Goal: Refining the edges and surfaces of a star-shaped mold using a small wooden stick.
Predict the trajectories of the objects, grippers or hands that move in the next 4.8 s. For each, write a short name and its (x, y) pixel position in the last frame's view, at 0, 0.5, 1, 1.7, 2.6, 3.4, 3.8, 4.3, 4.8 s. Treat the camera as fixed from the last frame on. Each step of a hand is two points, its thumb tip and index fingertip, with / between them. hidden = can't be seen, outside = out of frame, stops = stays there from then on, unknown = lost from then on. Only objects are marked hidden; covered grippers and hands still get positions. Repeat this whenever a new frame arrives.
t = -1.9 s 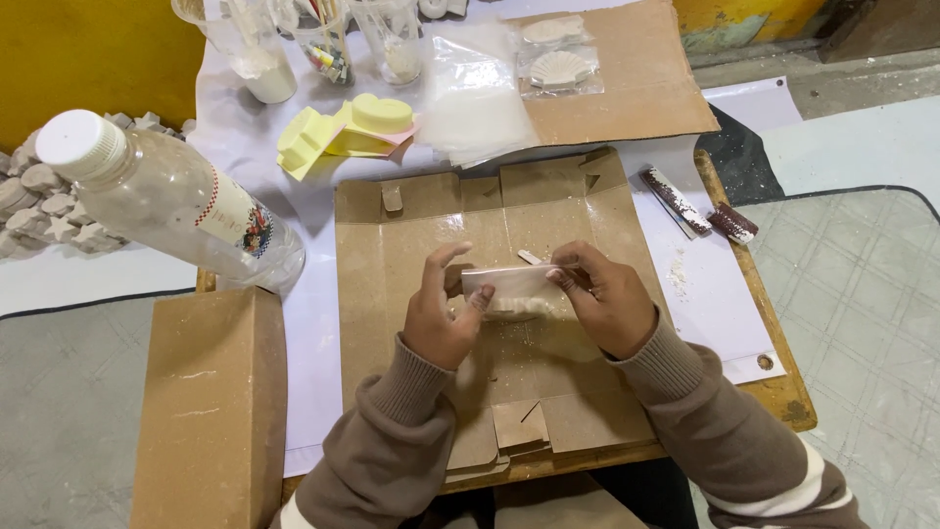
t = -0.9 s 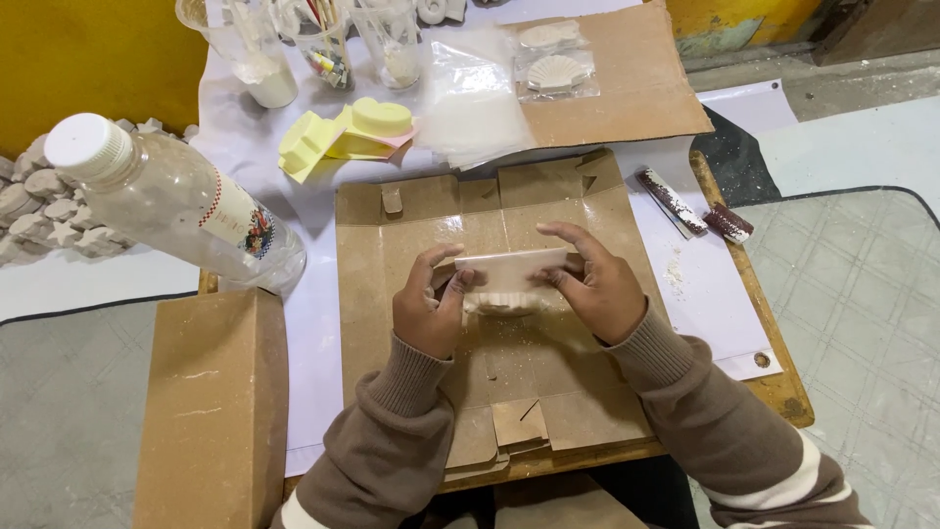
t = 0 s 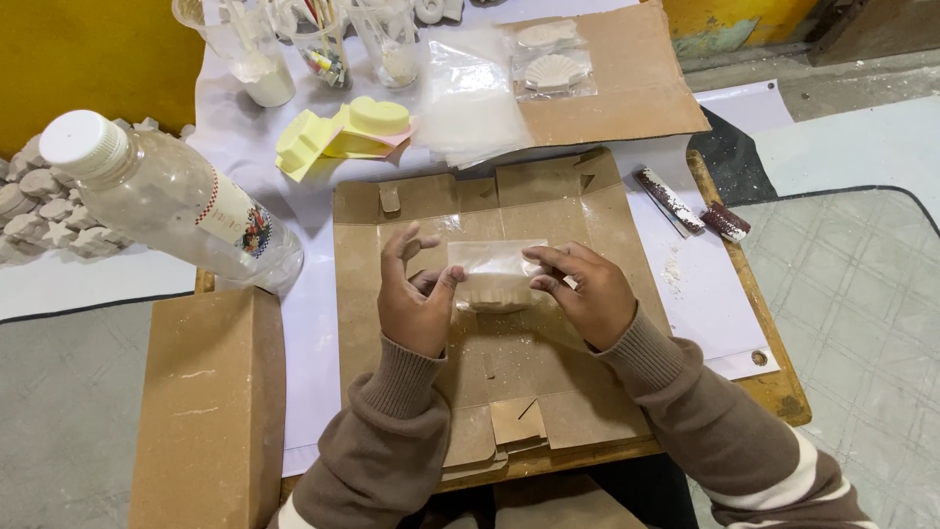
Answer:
white plaster figure in clear plastic bag: (498, 276) (504, 282) (510, 286) (521, 294) (507, 269) (510, 263) stops
left hand: (455, 263)/(411, 223) (495, 290)/(486, 259) (488, 280)/(484, 270) (510, 330)/(515, 288) (501, 288)/(465, 231) (456, 257)/(460, 256) (456, 259)/(460, 255) (455, 266)/(456, 263) (470, 266)/(476, 268)
right hand: (532, 281)/(527, 255) (539, 269)/(536, 263) (533, 266)/(531, 267) (542, 276)/(531, 269) (518, 289)/(526, 242) (525, 274)/(534, 243) (523, 271)/(526, 242) (520, 273)/(528, 235) (517, 278)/(529, 228)

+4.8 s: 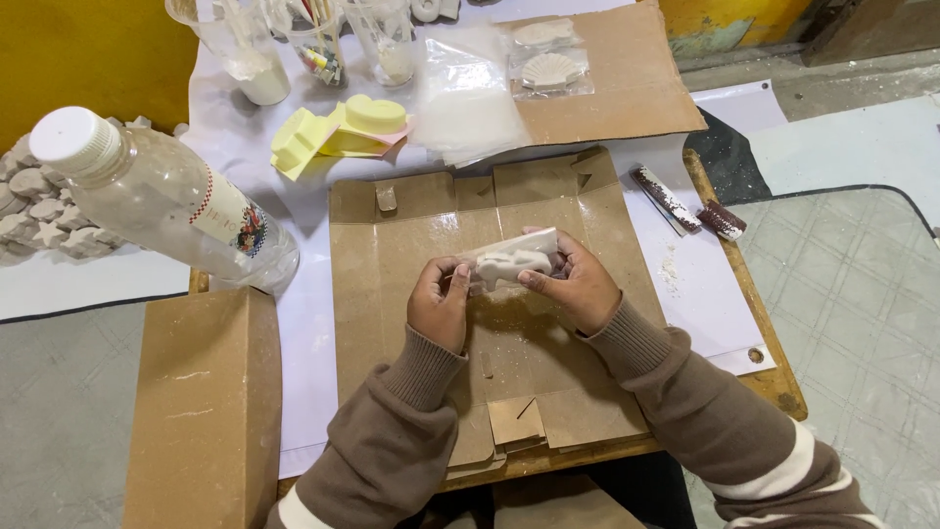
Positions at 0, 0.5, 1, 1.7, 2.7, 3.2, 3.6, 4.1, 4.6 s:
white plaster figure in clear plastic bag: (510, 263) (501, 267) (510, 255) (623, 9) hidden hidden (615, 29) stops
left hand: (466, 268)/(472, 269) (449, 269)/(459, 271) (443, 264)/(441, 257) (444, 270)/(443, 256) (443, 276)/(444, 262) (452, 283)/(457, 271) (453, 273)/(461, 264) stops
right hand: (514, 279)/(525, 229) (512, 282)/(520, 233) (529, 265)/(535, 238) outside (576, 14)/outside outside outside outside outside/(382, 2)

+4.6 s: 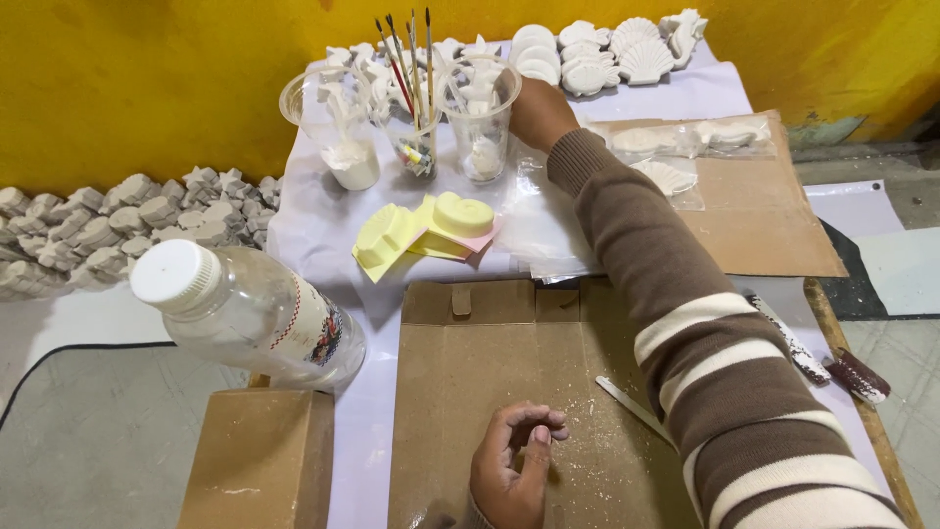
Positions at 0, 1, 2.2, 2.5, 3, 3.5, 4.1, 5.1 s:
small wooden stick: (642, 413) hidden (663, 398) (661, 398) (655, 413) (654, 397) (650, 401) (609, 423)
white plaster star: hidden (571, 423) (524, 402) (534, 406) (525, 409) (532, 410) (552, 414) (555, 417)
left hand: (540, 427)/(550, 416) (570, 438)/(559, 409) (498, 388)/(516, 379) (518, 401)/(530, 375) (476, 395)/(543, 404) (482, 389)/(547, 390) (565, 441)/(548, 379) (571, 440)/(548, 388)
right hand: (492, 105)/(489, 107) (595, 473)/(597, 401) (680, 423)/(676, 425) (684, 421)/(664, 409) (662, 424)/(667, 377) (678, 410)/(656, 406) (666, 441)/(659, 407) (626, 461)/(622, 456)

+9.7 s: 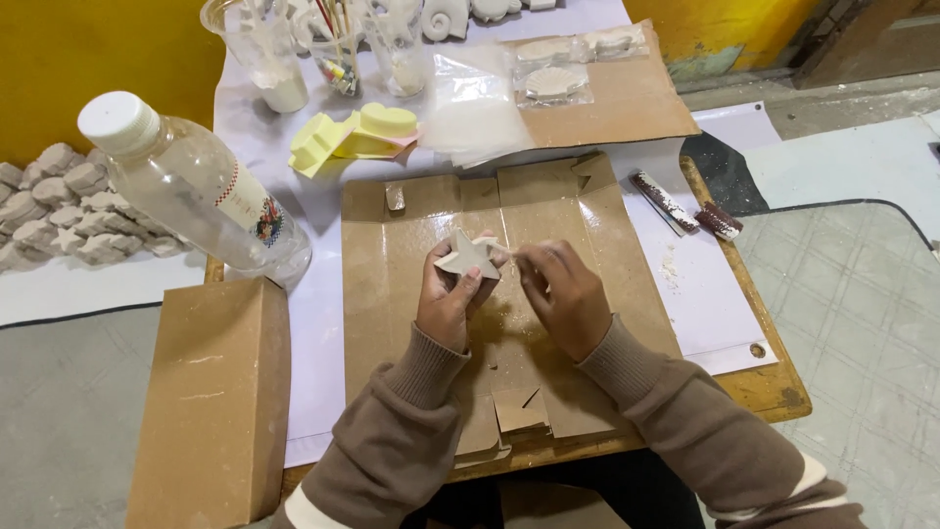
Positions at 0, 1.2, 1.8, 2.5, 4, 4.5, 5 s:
small wooden stick: (513, 254) (529, 253) (530, 247) (503, 269) (512, 267) (508, 262) (514, 259)
left hand: (474, 269)/(455, 243) (476, 268)/(457, 242) (477, 270)/(455, 242) (447, 254)/(442, 234) (471, 256)/(449, 230) (474, 261)/(448, 230) (476, 266)/(450, 234)

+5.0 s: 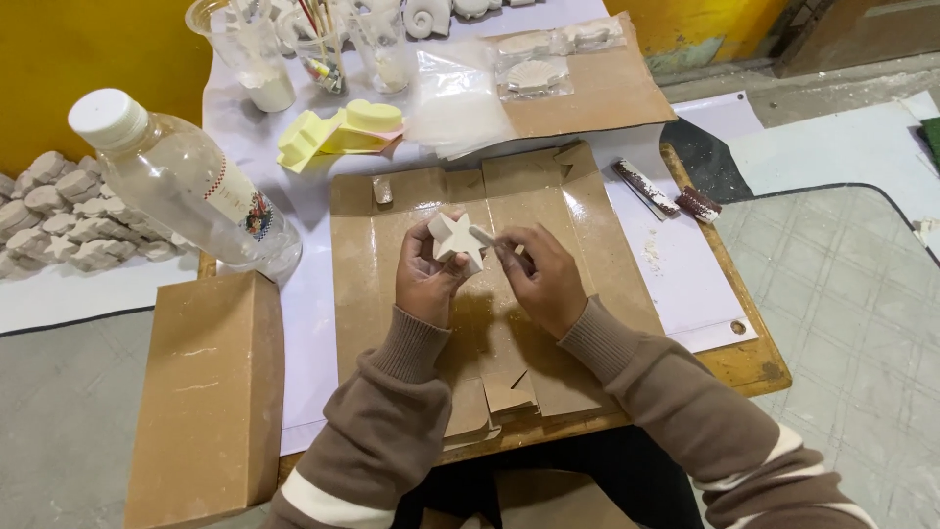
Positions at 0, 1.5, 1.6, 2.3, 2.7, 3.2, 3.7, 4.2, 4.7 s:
small wooden stick: (498, 245) (490, 263) (494, 257) (493, 261) (492, 263) (483, 272) (497, 250) stops
left hand: (462, 253)/(436, 223) (448, 244)/(423, 219) (453, 246)/(428, 220) (449, 243)/(429, 214) (454, 249)/(432, 217) (443, 244)/(422, 216) (454, 252)/(434, 217) (445, 248)/(436, 213) (435, 241)/(437, 209)
right hand: (499, 250)/(497, 242) (493, 265)/(490, 257) (492, 259)/(489, 251) (497, 265)/(494, 257) (495, 267)/(492, 258) (490, 277)/(483, 269) (501, 255)/(496, 248) stops

